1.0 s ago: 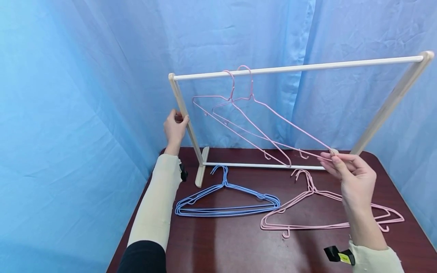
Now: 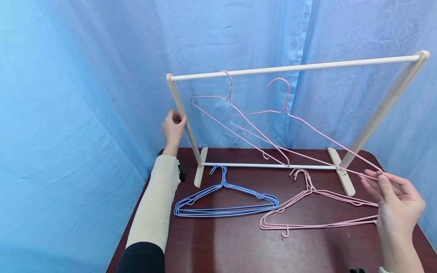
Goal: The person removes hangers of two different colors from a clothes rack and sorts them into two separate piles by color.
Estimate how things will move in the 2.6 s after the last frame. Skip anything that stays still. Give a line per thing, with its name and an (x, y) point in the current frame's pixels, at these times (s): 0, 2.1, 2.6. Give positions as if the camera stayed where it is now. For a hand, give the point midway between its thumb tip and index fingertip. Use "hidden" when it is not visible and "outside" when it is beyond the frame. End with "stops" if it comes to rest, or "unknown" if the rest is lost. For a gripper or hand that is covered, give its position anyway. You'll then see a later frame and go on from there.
pink wire hanger: (297, 138) (323, 211) hidden
right hand: (380, 173) (413, 208) unknown

